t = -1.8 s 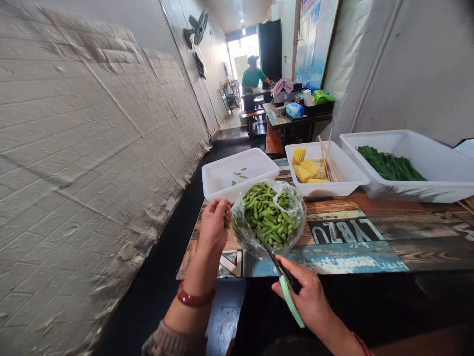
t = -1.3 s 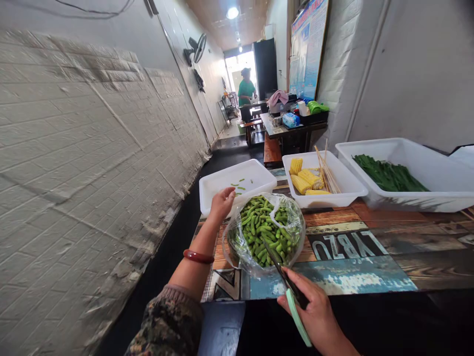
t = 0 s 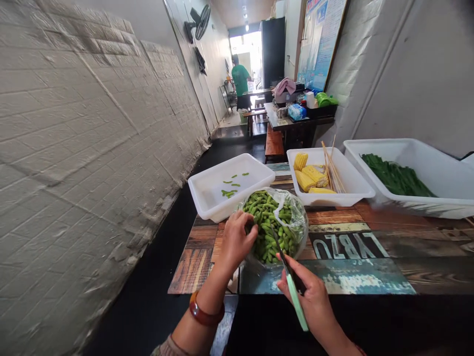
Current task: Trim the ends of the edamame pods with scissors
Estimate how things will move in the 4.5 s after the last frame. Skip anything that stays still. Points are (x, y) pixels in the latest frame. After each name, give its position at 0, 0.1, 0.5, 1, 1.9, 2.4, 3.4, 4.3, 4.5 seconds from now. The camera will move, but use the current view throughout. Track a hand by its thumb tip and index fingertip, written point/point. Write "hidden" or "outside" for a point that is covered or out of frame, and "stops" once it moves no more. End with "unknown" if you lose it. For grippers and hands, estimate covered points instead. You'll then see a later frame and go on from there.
scissors with mint green handle: (288, 272) (290, 274) (280, 292) (254, 329) (253, 329) (268, 315) (270, 317) (275, 312) (281, 308)
green edamame pod: (252, 223) (252, 225) (248, 266) (218, 332) (214, 321) (217, 301) (235, 304) hidden hidden
left hand: (254, 225)/(255, 225) (255, 227)/(256, 228) (250, 274)/(252, 270) (224, 330)/(233, 329) (225, 326)/(233, 326) (213, 303)/(212, 297) (246, 303)/(246, 297) (265, 269)/(266, 264) (271, 266)/(276, 257)
right hand: (278, 280)/(279, 256) (280, 282)/(280, 257) (274, 310)/(269, 274) (255, 351)/(244, 311) (252, 349)/(243, 312) (258, 328)/(256, 294) (266, 339)/(261, 298) (268, 332)/(268, 295) (272, 330)/(272, 294)

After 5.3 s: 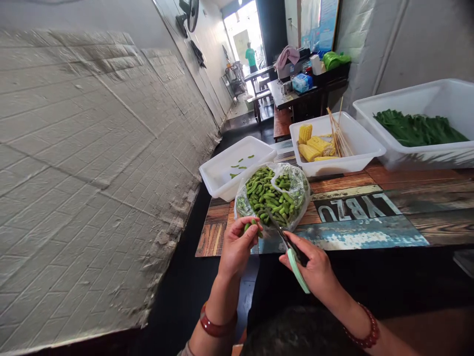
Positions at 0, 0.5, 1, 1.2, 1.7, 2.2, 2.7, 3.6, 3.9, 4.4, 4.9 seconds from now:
scissors with mint green handle: (289, 247) (276, 257) (270, 262) (272, 257) (272, 260) (270, 259) (271, 259) (284, 247) (287, 244) (284, 249) (271, 258)
green edamame pod: (250, 225) (242, 244) (235, 251) (235, 249) (233, 240) (238, 243) (241, 245) hidden hidden hidden hidden
green edamame pod: hidden hidden hidden hidden hidden hidden hidden hidden (271, 209) (254, 223) (236, 238)
left hand: (258, 225)/(257, 222) (255, 243)/(256, 242) (248, 250)/(249, 251) (245, 250)/(243, 250) (235, 239)/(230, 240) (241, 242)/(236, 243) (244, 243)/(242, 243) (269, 215)/(269, 211) (274, 209)/(275, 208) (256, 226)/(251, 225) (243, 237)/(242, 235)
right hand: (281, 255)/(280, 235) (273, 269)/(268, 240) (266, 273)/(261, 247) (266, 269)/(263, 245) (268, 271)/(263, 246) (267, 272)/(261, 245) (265, 272)/(262, 246) (277, 256)/(277, 236) (280, 255)/(281, 234) (276, 257)/(276, 236) (267, 269)/(264, 244)

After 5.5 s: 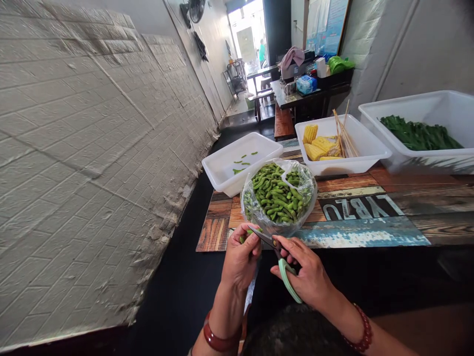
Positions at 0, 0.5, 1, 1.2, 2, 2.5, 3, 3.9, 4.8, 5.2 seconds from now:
scissors with mint green handle: (281, 253) (281, 256) (283, 248) (283, 245) (278, 250) (278, 254) (281, 248) (300, 240) (283, 249) (282, 250)
green edamame pod: hidden hidden hidden hidden hidden hidden hidden (271, 211) (249, 234) (245, 237)
left hand: (260, 234)/(256, 233) (262, 234)/(257, 235) (255, 230)/(255, 227) (254, 227)/(257, 224) (254, 232)/(250, 231) (259, 237)/(255, 236) (256, 223)/(255, 225) (273, 214)/(270, 216) (261, 230)/(261, 230) (258, 232)/(259, 234)
right hand: (276, 265)/(273, 238) (275, 266)/(273, 239) (275, 256)/(275, 235) (275, 254)/(275, 234) (275, 263)/(269, 236) (274, 267)/(268, 239) (276, 259)/(274, 235) (291, 246)/(291, 227) (278, 260)/(275, 234) (278, 261)/(274, 235)

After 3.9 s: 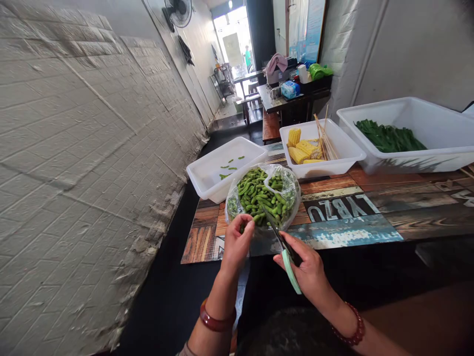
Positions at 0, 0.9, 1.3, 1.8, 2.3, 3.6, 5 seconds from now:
scissors with mint green handle: (284, 247) (267, 258) (267, 259) (266, 259) (268, 259) (264, 262) (281, 245)
green edamame pod: (256, 219) (232, 245) (228, 249) (226, 250) (231, 242) (225, 250) hidden
left hand: (257, 222)/(255, 223) (243, 240)/(245, 240) (241, 243)/(243, 244) (240, 244)/(243, 244) (238, 242)/(237, 244) (236, 245)/(236, 242) (256, 214)/(260, 216)
right hand: (276, 254)/(276, 234) (263, 269)/(259, 243) (264, 270)/(259, 244) (264, 272)/(257, 246) (262, 268)/(259, 246) (262, 274)/(255, 246) (273, 250)/(273, 232)

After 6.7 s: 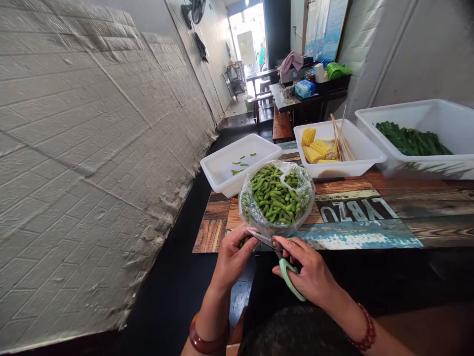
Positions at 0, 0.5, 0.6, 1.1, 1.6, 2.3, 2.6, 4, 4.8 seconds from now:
scissors with mint green handle: (281, 252) (281, 253) (281, 253) (282, 251) (279, 253) (279, 253) (277, 251) (291, 239) (280, 250)
green edamame pod: hidden hidden hidden hidden hidden hidden hidden (265, 204) (246, 236)
left hand: (259, 237)/(262, 237) (261, 240)/(265, 241) (261, 240)/(264, 242) (256, 234)/(254, 234) (251, 230)/(247, 230) (259, 235)/(251, 240) (257, 233)/(250, 237) (265, 208)/(263, 208) (258, 231)/(262, 232)
right hand: (278, 266)/(273, 238) (280, 268)/(274, 240) (280, 267)/(274, 239) (277, 260)/(274, 239) (276, 268)/(270, 240) (274, 266)/(272, 238) (271, 263)/(269, 237) (286, 251)/(285, 230) (277, 263)/(273, 236)

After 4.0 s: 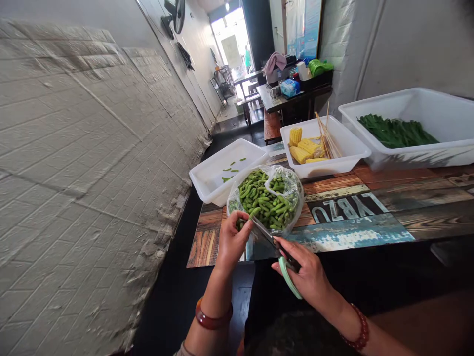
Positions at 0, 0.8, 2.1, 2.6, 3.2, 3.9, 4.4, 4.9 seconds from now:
scissors with mint green handle: (279, 249) (270, 262) (274, 258) (268, 260) (261, 266) (261, 263) (273, 249) (282, 250)
green edamame pod: (252, 215) (234, 250) (232, 242) (231, 243) (225, 252) (195, 202) (226, 174) (226, 174)
left hand: (252, 219)/(249, 219) (243, 246)/(250, 244) (236, 241)/(238, 242) (222, 239)/(222, 243) (218, 247)/(218, 250) (189, 196)/(189, 198) (217, 170)/(218, 171) (256, 197)/(261, 196)
right hand: (275, 262)/(273, 239) (268, 276)/(261, 248) (268, 267)/(266, 246) (266, 275)/(258, 249) (258, 280)/(250, 254) (255, 274)/(253, 251) (266, 259)/(266, 238) (275, 261)/(274, 239)

